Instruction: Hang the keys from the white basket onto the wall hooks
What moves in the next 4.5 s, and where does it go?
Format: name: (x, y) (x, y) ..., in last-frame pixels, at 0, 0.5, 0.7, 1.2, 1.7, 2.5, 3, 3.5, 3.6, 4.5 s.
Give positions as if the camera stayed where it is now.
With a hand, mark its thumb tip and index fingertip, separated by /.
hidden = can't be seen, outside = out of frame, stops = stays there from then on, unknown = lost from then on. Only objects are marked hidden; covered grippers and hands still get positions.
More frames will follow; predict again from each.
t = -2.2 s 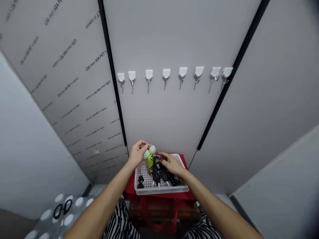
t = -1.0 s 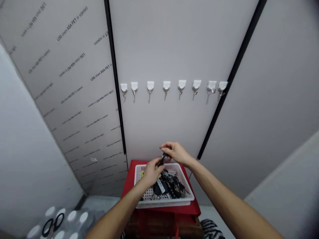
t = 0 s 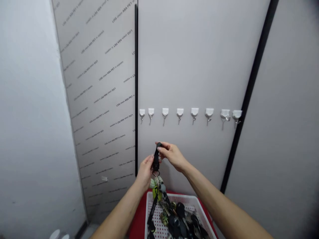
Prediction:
keychain with green charms and black strap: (156, 178) (136, 151) (140, 146) (138, 140) (139, 147) stops
black car fob with braided strap: hidden hidden hidden hidden (171, 214) (169, 176) (152, 138) (151, 140) (153, 142) (153, 142)
key ring with brass charm: hidden hidden hidden hidden (164, 212) (164, 212) (164, 212) (164, 212) (164, 212) (170, 217)
left hand: (154, 156)/(158, 159) (138, 128)/(137, 128) (139, 125)/(139, 125) (142, 153)/(142, 149) (166, 202)/(167, 198) (169, 174)/(173, 175) (152, 137)/(153, 137) (150, 146)/(149, 140) (155, 164)/(156, 158) (163, 205)/(167, 204)
right hand: (158, 149)/(155, 144) (140, 122)/(141, 119) (141, 120)/(142, 117) (152, 151)/(151, 147) (172, 210)/(172, 207) (167, 163)/(166, 164) (149, 126)/(149, 129) (155, 135)/(154, 137) (161, 157)/(159, 157) (176, 217)/(171, 215)

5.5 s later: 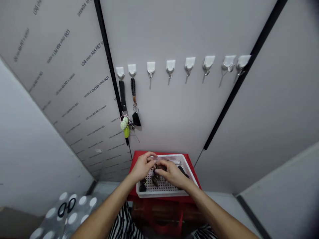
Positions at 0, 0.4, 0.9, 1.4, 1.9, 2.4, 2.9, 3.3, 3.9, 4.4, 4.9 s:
key ring with brass charm: (156, 175) (158, 168) (151, 111) (150, 95) stops
black keys with silver clip: hidden hidden hidden hidden (168, 169) (166, 168) (162, 164) (163, 163) (168, 157) (168, 100) (170, 96)
left hand: (155, 162)/(157, 158) (155, 158)/(158, 156) (147, 94)/(147, 95) (145, 78)/(147, 77) (162, 166)/(165, 163) (162, 176)/(164, 169) (156, 163)/(158, 161) (159, 164)/(160, 162) (168, 150)/(171, 146) (169, 91)/(172, 97) unknown
right hand: (157, 171)/(155, 170) (159, 159)/(157, 159) (151, 94)/(151, 100) (150, 79)/(150, 82) (171, 170)/(169, 167) (173, 167)/(169, 163) (170, 173)/(168, 171) (164, 167)/(161, 165) (170, 145)/(169, 149) (168, 84)/(169, 84) (172, 83)/(171, 82)

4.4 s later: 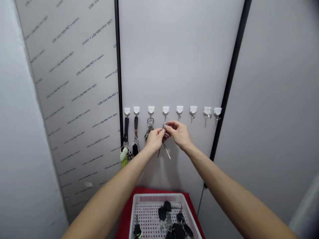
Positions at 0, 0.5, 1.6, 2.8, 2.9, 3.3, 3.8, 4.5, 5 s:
bunch of black-headed keys: (165, 211) (165, 211) (161, 214) (181, 126) (182, 123) (180, 127) stops
bunch of black-headed keys: hidden hidden hidden hidden hidden hidden (176, 232) (167, 196) (166, 199)
right hand: (164, 126)/(165, 125) (167, 124)/(167, 122) (170, 209)/(165, 207) (183, 120)/(181, 122) (183, 116)/(182, 118) (185, 123)/(182, 123) outside/(178, 229) (173, 201)/(168, 198) (171, 196)/(168, 197)

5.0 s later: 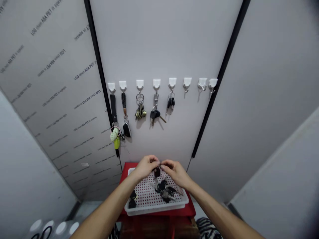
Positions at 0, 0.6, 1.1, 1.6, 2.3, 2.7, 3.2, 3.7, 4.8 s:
bunch of black-headed keys: (158, 170) (171, 143) (183, 105) stops
bunch of black-headed keys: hidden hidden hidden hidden (164, 188) (159, 186) (158, 171) (155, 166) (170, 160)
left hand: (160, 163)/(159, 165) (172, 145)/(174, 138) (185, 105)/(184, 99) (185, 107)/(183, 100) (163, 193)/(163, 183) (155, 187)/(155, 183) (157, 173)/(159, 164) (157, 161)/(155, 158) (165, 149)/(163, 147)
right hand: (162, 167)/(159, 168) (175, 136)/(176, 140) (189, 94)/(189, 97) (190, 94)/(187, 97) (169, 192)/(166, 185) (167, 182)/(168, 185) (165, 173)/(160, 170) (165, 171)/(162, 164) (172, 153)/(174, 155)

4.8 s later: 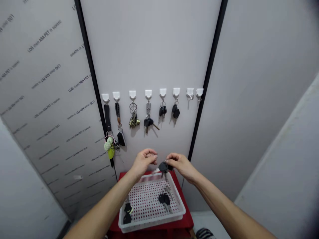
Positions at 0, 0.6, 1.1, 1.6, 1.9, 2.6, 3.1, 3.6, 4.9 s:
bunch of black-headed keys: (164, 167) (183, 116) (191, 103) (189, 109) stops
bunch of black-headed keys: (164, 200) (164, 200) (164, 200) (164, 200) (162, 200) (162, 202) (162, 195) (167, 162) (198, 111)
left hand: (158, 157)/(156, 155) (180, 123)/(179, 117) (192, 114)/(190, 104) (161, 175)/(162, 166) (159, 206)/(162, 199) (158, 202)/(161, 197) (156, 190)/(160, 188) (166, 154)/(166, 151) (156, 154)/(156, 146)
right hand: (165, 161)/(167, 162) (186, 107)/(186, 110) (192, 95)/(192, 97) (188, 139)/(184, 134) (167, 207)/(164, 200) (166, 202)/(163, 197) (168, 189)/(165, 191) (168, 155)/(167, 159) unknown

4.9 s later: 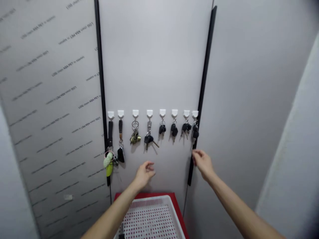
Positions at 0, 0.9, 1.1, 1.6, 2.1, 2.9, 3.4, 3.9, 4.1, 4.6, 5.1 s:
keychain with green charms and black strap: (109, 155) (109, 155) (109, 155) (106, 148) (104, 134) (115, 162) (114, 138) (138, 211) (140, 206) (137, 212) (137, 212)
black car fob with braided strap: (121, 142) (121, 142) (121, 142) (106, 131) (99, 121) (124, 152) (119, 129) (135, 214) (142, 218) (150, 210) (150, 210)
key ring with brass charm: (135, 135) (135, 135) (135, 135) (135, 135) (135, 135) (134, 134) (129, 123) (142, 217) (148, 220) (156, 213) (156, 213)
black keys with silver clip: (149, 137) (149, 137) (147, 138) (153, 125) (153, 122) (137, 137) (132, 114) (147, 202) (152, 210) (149, 226) (149, 226)
bunch of black-headed keys: (162, 129) (162, 129) (162, 129) (162, 129) (162, 129) (162, 129) (162, 129) (162, 129) (162, 129) (161, 128) (165, 106)
bunch of black-headed keys: (174, 130) (174, 130) (174, 130) (174, 130) (174, 130) (174, 130) (174, 130) (174, 130) (174, 130) (174, 128) (179, 111)
left hand: (154, 172)/(154, 164) (122, 142)/(109, 125) (117, 143)/(105, 133) (109, 121)/(108, 120) (104, 109)/(101, 111) (132, 136)/(127, 139) (128, 113)/(124, 116) (144, 198)/(146, 190) (147, 210)/(151, 198) (164, 137)/(159, 132) (161, 108)/(161, 113)

